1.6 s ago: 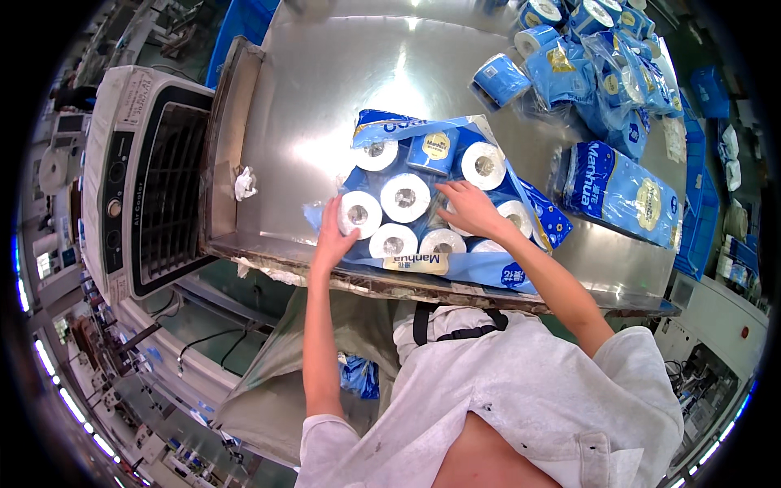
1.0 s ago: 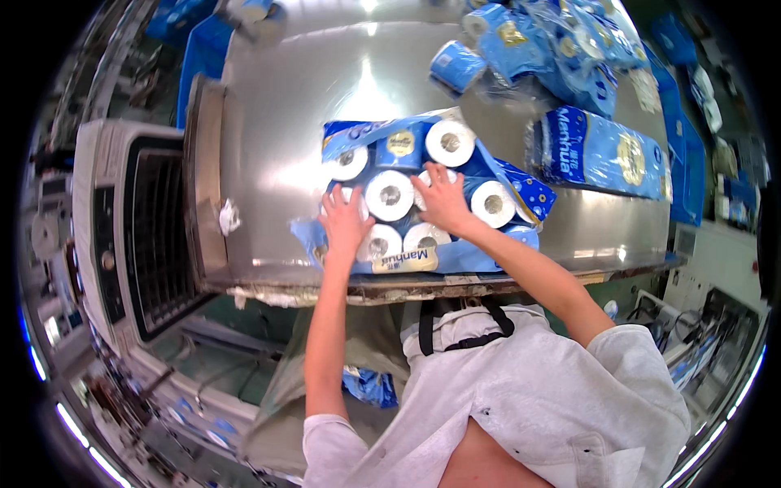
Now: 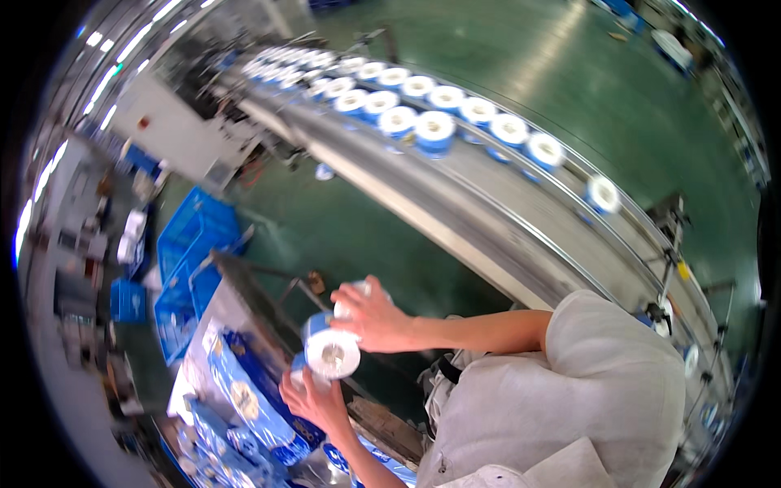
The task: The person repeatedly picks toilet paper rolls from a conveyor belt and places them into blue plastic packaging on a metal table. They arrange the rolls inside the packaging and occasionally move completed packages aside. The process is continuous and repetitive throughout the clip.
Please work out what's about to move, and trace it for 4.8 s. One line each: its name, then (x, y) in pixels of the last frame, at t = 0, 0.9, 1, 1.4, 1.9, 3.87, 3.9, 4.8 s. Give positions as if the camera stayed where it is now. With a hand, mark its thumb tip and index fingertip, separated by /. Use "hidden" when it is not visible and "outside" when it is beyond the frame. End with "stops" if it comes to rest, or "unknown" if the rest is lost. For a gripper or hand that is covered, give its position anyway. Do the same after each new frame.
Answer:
bunch of three toilet rolls: (332, 353) (489, 178) (487, 168) hidden hidden hidden hidden hidden
bunch of three toilet rolls: hidden hidden hidden hidden (417, 479) (405, 271) (428, 245) (494, 172)
left hand: (332, 382)/(308, 370) (465, 186)/(476, 155) (461, 198)/(456, 166) (385, 413)/(366, 408) (454, 475)/outside (380, 297)/(371, 269) (393, 269)/(389, 238) (492, 203)/(498, 184)
right hand: (356, 335)/(335, 323) (498, 213)/(511, 180) (488, 209)/(501, 176) (396, 268)/(386, 243) (404, 469)/(394, 475) (441, 256)/(437, 242) (461, 235)/(461, 219) (522, 180)/(523, 158)

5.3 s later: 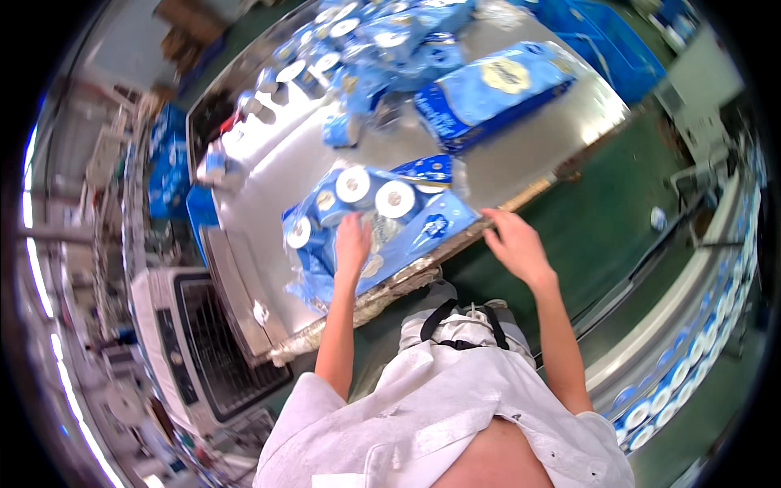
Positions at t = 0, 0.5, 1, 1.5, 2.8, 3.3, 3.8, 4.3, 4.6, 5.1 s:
bunch of four toilet rolls: (342, 195) (335, 200) (342, 222) (352, 230) (511, 177) (580, 429) (581, 414) (657, 372) hidden hidden
left hand: (368, 225)/(362, 215) (347, 234)/(337, 202) (337, 225)/(339, 213) (331, 265)/(321, 241) (433, 156)/(444, 123) (604, 396)/(612, 420) (612, 388)/(612, 413) (569, 304)/(589, 305) (452, 274)/(468, 259) (460, 292)/(471, 280)
right hand: (490, 232)/(488, 213) (371, 203)/(346, 175) (380, 234)/(353, 200) (409, 224)/(394, 198) (560, 215)/(576, 197) (544, 460)/(553, 473) (544, 436)/(554, 449) (633, 375)/(644, 384) (638, 360)/(659, 368) (646, 396)/(651, 401)

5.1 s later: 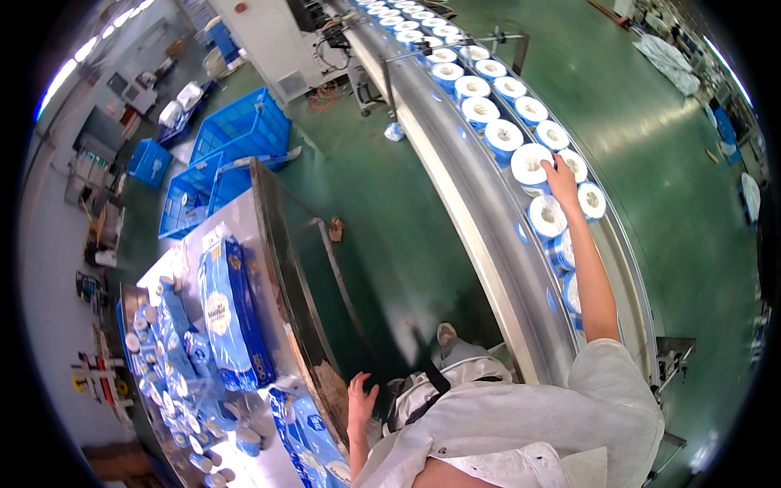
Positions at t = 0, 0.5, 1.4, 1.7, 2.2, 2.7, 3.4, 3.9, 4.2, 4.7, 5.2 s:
blue plastic toilet paper bag: (307, 439) (307, 439) (307, 439) (307, 439) (307, 439) (307, 439) (307, 439) (307, 439) (307, 439) (307, 439) (334, 444)
blue wrapped toilet roll: hidden hidden (319, 397) (324, 391) (316, 421) (307, 451) (606, 240) (645, 310) (645, 310) hidden hidden
blue wrapped toilet roll: hidden hidden hidden (299, 381) (293, 406) (311, 387) (354, 337) (564, 320) (647, 298) hidden hidden
left hand: (377, 388)/(368, 375) (364, 441)/(355, 436) (321, 416)/(299, 410) (312, 391)/(284, 372) (307, 411)/(286, 405) (313, 421)/(285, 407) (349, 350)/(319, 313) (543, 349)/(530, 287) (499, 338)/(501, 298) (308, 400)/(282, 399) (348, 433)/(351, 426)
right hand: (542, 163)/(552, 152) (505, 166)/(517, 147) (338, 404)/(301, 399) (334, 394)/(307, 391) (333, 426)/(301, 416) (333, 456)/(292, 449) (593, 255)/(614, 241) (570, 343)/(588, 288) (631, 291)/(667, 287) (615, 276)/(630, 268) (312, 376)/(299, 351)

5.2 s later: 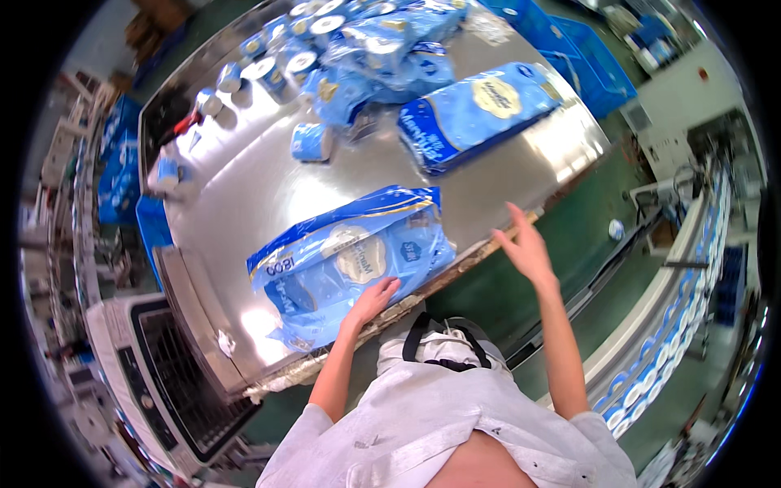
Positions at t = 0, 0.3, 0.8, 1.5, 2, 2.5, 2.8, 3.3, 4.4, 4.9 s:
blue plastic toilet paper bag: (348, 262) (330, 274) (280, 314) stops
blue plastic toilet paper bag: (478, 113) (478, 113) (481, 115) (480, 118) (478, 123) (431, 215) (427, 225) (385, 213) (402, 216) (402, 216)
blue wrapped toilet roll: hidden hidden hidden hidden hidden hidden hidden (304, 245) (304, 245) (223, 237)
left hand: (399, 285)/(396, 279) (369, 268)/(368, 259) (412, 209)/(409, 203) (464, 149)/(457, 136) (457, 160)/(455, 152) (388, 270)/(383, 269) (390, 279)/(382, 278) (349, 286)/(343, 287) (352, 247)/(319, 226) (238, 243)/(207, 243)
right hand: (496, 233)/(511, 206) (368, 276)/(364, 261) (436, 142)/(428, 138) (526, 104)/(522, 97) (491, 143)/(491, 137) (370, 246)/(357, 238) (376, 241)/(370, 240) (337, 175)/(328, 168) (387, 202)/(353, 168) (383, 210)/(356, 186)

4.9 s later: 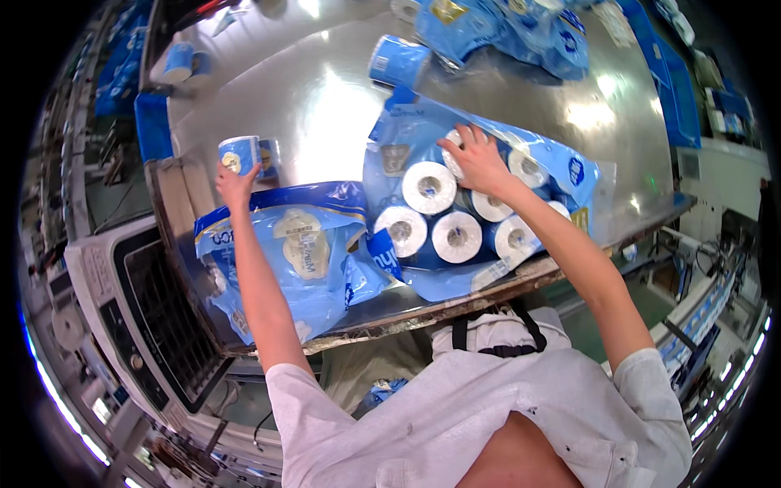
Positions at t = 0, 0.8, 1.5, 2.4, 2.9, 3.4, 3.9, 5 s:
bunch of three toilet rolls: (428, 187) (393, 197) (421, 184) (404, 162) (641, 335) (513, 457) hidden hidden
bunch of three toilet rolls: (515, 239) (515, 239) (515, 239) (515, 239) (515, 239) (515, 239) (515, 239) (524, 253)
left hand: (258, 166)/(217, 161) (394, 235)/(361, 207) (401, 221)/(388, 175) (371, 186)/(357, 163) (631, 323)/(656, 324) (532, 444)/(530, 461) (581, 370)/(597, 369) (498, 266)/(505, 234)
right hand: (461, 179)/(441, 142) (418, 195)/(402, 173) (445, 173)/(435, 145) (426, 152)/(425, 137) (635, 359)/(645, 358) (500, 458)/(502, 467) (602, 406)/(611, 404) (544, 260)/(546, 232)

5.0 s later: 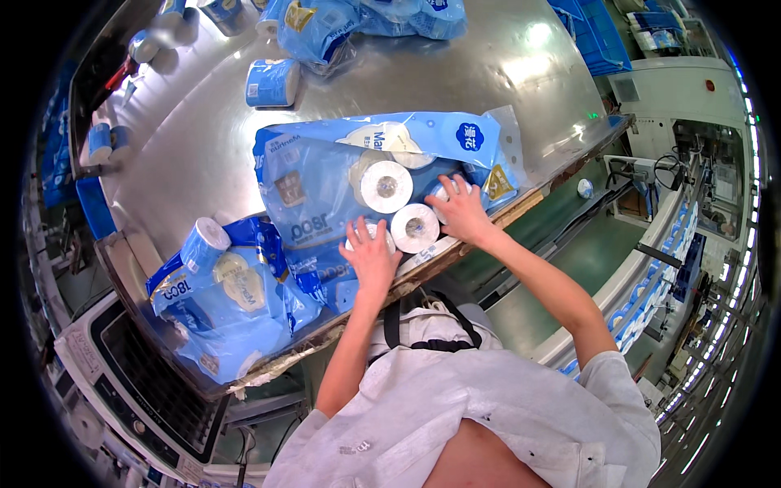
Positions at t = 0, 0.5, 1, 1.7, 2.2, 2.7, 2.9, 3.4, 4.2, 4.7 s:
blue plastic toilet paper bag: (378, 183) (378, 183) (378, 183) (378, 183) (378, 183) (288, 226) stops
bunch of three toilet rolls: (415, 228) (427, 238) (513, 410) (502, 415) hidden hidden hidden hidden hidden hidden
bunch of three toilet rolls: (409, 165) (409, 165) (409, 165) (409, 165) (409, 165) (409, 165) (313, 192) (290, 234) (272, 277) (277, 270)
left hand: (396, 252)/(384, 222) (374, 247)/(384, 210) (515, 388)/(529, 402) (493, 401)/(503, 409) (319, 255)/(322, 249) (281, 241)/(252, 218) (292, 224)/(277, 194) (279, 246)/(277, 216) (267, 285)/(261, 261) (244, 240)/(236, 225)
right hand: (443, 223)/(428, 197) (459, 233)/(457, 210) (495, 413)/(507, 419) (480, 415)/(487, 427) (423, 292)/(429, 277) (349, 225)/(360, 212) (346, 205)/(366, 175) (322, 231)/(313, 183) (300, 271)/(290, 243) (288, 239)/(281, 223)

